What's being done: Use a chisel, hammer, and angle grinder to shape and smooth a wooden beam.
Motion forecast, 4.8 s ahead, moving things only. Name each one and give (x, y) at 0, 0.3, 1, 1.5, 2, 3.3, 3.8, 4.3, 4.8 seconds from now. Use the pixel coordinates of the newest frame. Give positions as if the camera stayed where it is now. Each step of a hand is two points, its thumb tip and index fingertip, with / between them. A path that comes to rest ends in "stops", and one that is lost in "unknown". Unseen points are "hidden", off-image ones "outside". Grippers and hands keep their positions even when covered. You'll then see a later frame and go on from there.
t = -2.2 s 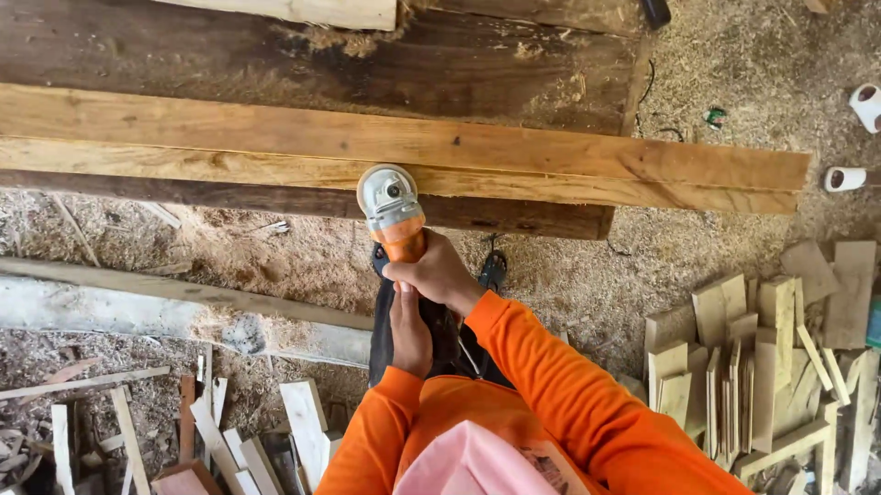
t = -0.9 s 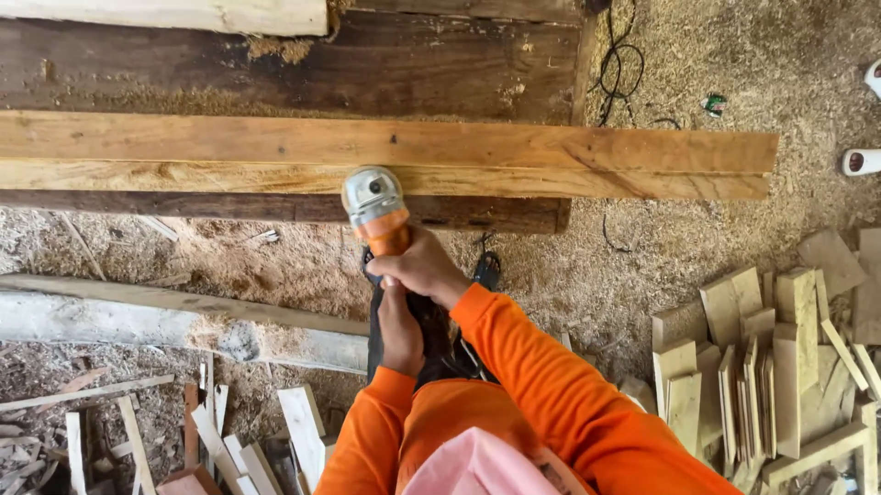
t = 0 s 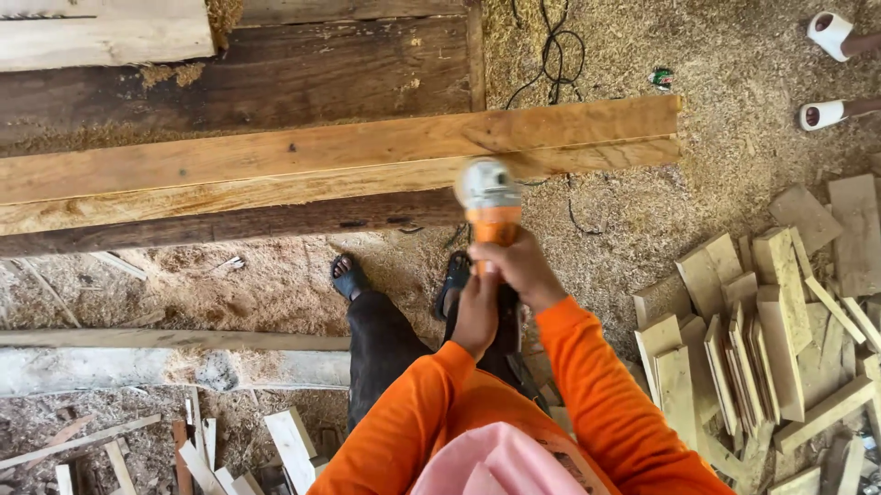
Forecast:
orange and silver angle grinder: (493, 228) (611, 271) (621, 290) (502, 277) (280, 253) (334, 246) (354, 235) (505, 225) (269, 242)
left hand: (488, 267)/(505, 278) outside/(537, 438) unknown
right hand: (475, 249)/(478, 243) (588, 287)/(586, 276) (601, 303)/(604, 284) (482, 302)/(479, 279) (249, 272)/(264, 270) (296, 255)/(305, 258) (329, 247)/(337, 250) (498, 229)/(491, 235) (242, 251)/(260, 252)

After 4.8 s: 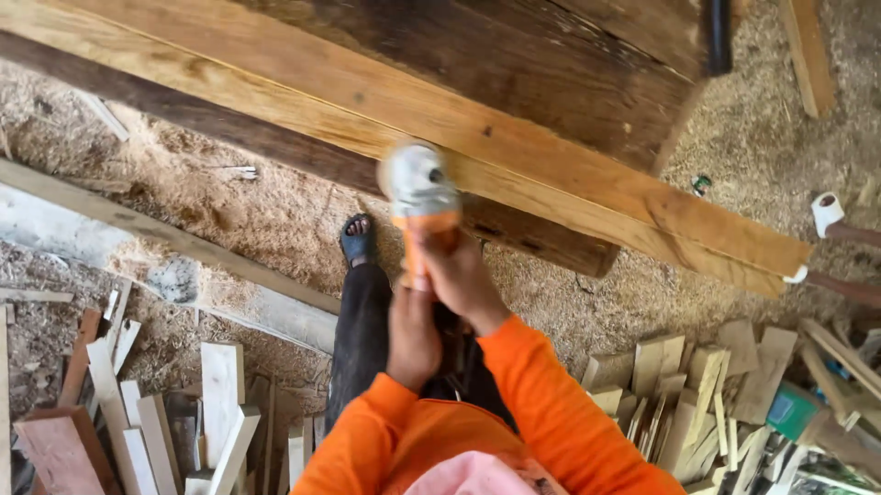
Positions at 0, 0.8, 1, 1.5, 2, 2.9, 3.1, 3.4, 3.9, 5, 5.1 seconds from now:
orange and silver angle grinder: (429, 227) (477, 240) (531, 257) (603, 299) (616, 291) (573, 280) (627, 305) (709, 328) (759, 342) (720, 323) (670, 305)
left hand: (416, 275)/(437, 271) (469, 288)/(487, 287) (518, 302)/(534, 303) (585, 339)/(587, 333) (596, 332)/(608, 325) (561, 326)/(576, 310) (612, 346)/(615, 343) (696, 363)/(696, 360) (746, 376)/(730, 370) (700, 361)/(692, 360) (648, 345)/(644, 346)
right hand: (419, 233)/(412, 232) (476, 244)/(464, 254) (539, 265)/(514, 271) (621, 308)/(585, 304) (632, 307)/(605, 306) (575, 295)/(567, 289) (645, 327)/(617, 321) (736, 341)/(694, 335) (778, 349)/(732, 345) (749, 342)/(706, 333) (706, 324)/(664, 319)

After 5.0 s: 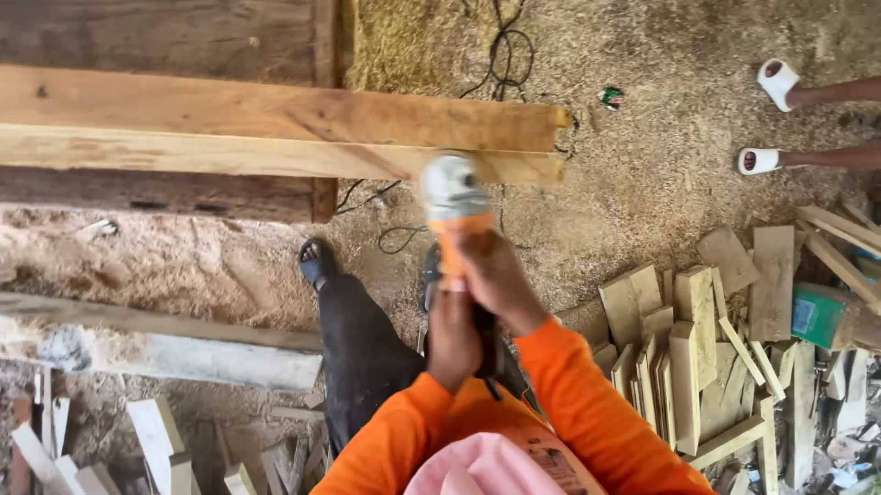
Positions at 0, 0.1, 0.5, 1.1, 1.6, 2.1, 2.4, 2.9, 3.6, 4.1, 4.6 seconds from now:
orange and silver angle grinder: (461, 230) (379, 225) (440, 227) (510, 239) (548, 233) (568, 237) (526, 244) (604, 250) (448, 231) (153, 215) outside
left hand: (455, 281)/(472, 284) (383, 280)/(412, 283) (435, 281)/(460, 271) (498, 288)/(516, 295) (536, 281)/(545, 284) (548, 281)/(555, 287) (511, 293)/(522, 291) (589, 293)/(580, 283) (450, 284)/(456, 270) (155, 269)/(195, 262) outside
right hand: (461, 241)/(448, 246) (373, 232)/(355, 242) (435, 236)/(437, 256) (519, 248)/(493, 255) (554, 231)/(534, 248) (577, 244)/(549, 255) (537, 253)/(511, 267) (609, 253)/(578, 262) (446, 236)/(437, 254) (123, 213)/(164, 225) outside

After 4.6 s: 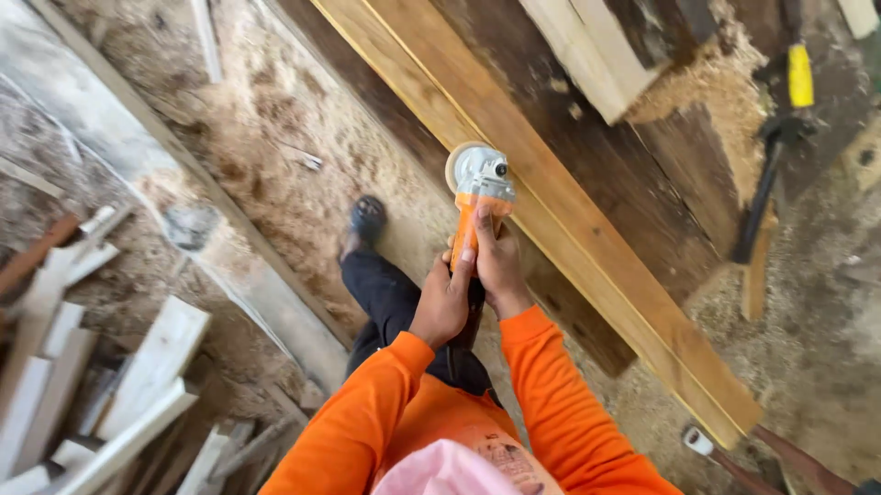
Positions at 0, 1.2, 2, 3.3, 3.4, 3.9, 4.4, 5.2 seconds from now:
orange and silver angle grinder: (480, 209) (399, 140) (317, 50) (489, 244) (517, 269) (415, 164) (343, 81) (519, 275)
left hand: (466, 256)/(468, 253) (370, 182)/(388, 202) (287, 94)/(321, 116) (452, 275)/(458, 293) (487, 291)/(486, 299) (384, 196)/(387, 210) (316, 120)/(331, 137) (493, 307)/(490, 300)
right hand: (486, 215)/(462, 230) (393, 129)/(380, 154) (299, 38)/(299, 75) (494, 244)/(468, 250) (525, 274)/(491, 277) (414, 161)/(398, 167) (328, 68)/(326, 96) (528, 277)/(500, 276)

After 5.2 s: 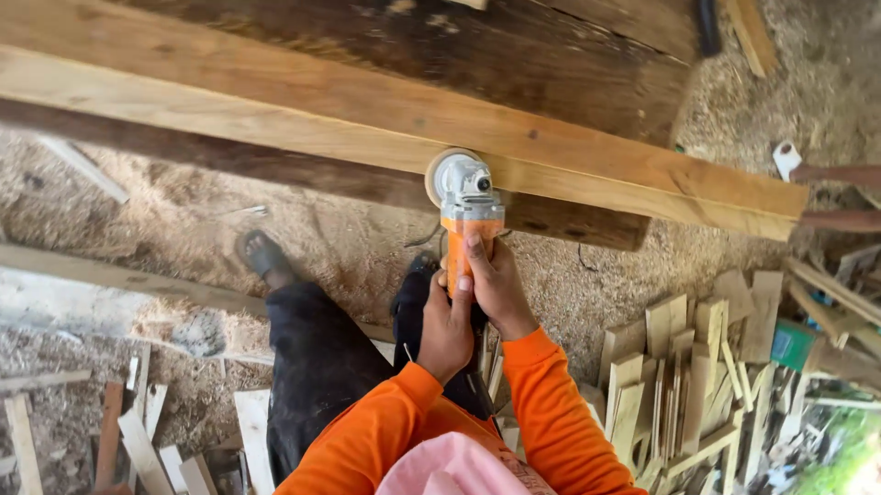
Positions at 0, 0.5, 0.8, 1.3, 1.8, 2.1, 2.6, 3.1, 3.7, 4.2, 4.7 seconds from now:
orange and silver angle grinder: (471, 231) (570, 250) (434, 227) (109, 168) (318, 203) (392, 218) (549, 246) (675, 264) (380, 226) (526, 241) (638, 260)
left hand: (464, 278)/(462, 267) (560, 291)/(536, 281) (431, 280)/(426, 270) (133, 241)/(180, 238) (316, 257)/(334, 248) (387, 270)/(399, 259) (536, 289)/(531, 286) (668, 299)/(629, 285) (382, 283)/(401, 273) (520, 285)/(526, 280) (626, 299)/(599, 286)
right hand: (476, 234)/(455, 241) (589, 255)/(552, 256) (438, 232)/(420, 241) (72, 178)/(110, 177) (303, 205)/(307, 219) (384, 224)/(380, 234) (558, 251)/(528, 260) (701, 271)/(655, 266) (376, 239)/(369, 239) (534, 245)/(511, 255) (658, 263)/(614, 262)

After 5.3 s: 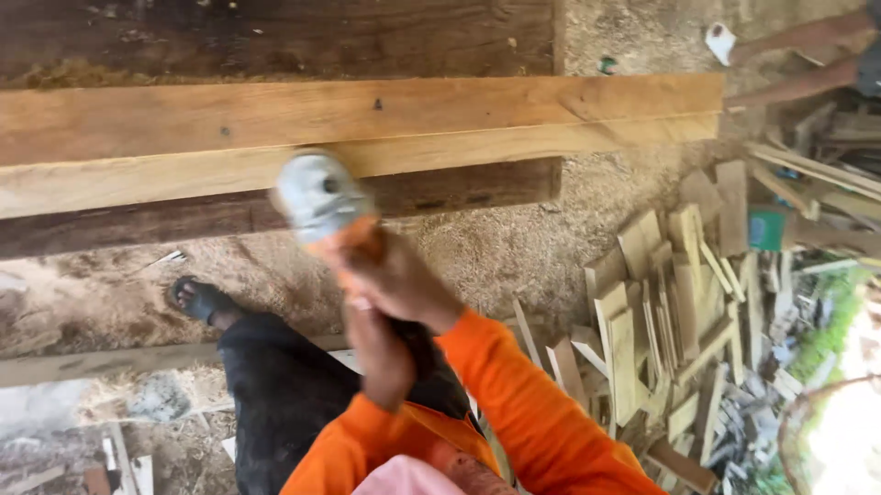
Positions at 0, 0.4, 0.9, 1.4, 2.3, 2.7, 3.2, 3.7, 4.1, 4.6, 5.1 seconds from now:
orange and silver angle grinder: (344, 239) (556, 210) (243, 248) outside outside outside outside outside outside hidden hidden
left hand: (355, 301)/(375, 278) (548, 257)/(532, 253) (257, 307)/(272, 288) outside outside outside outside outside outside unknown
right hand: (344, 258)/(342, 272) (564, 218)/(529, 231) (229, 256)/(245, 259) outside outside outside outside outside outside unknown

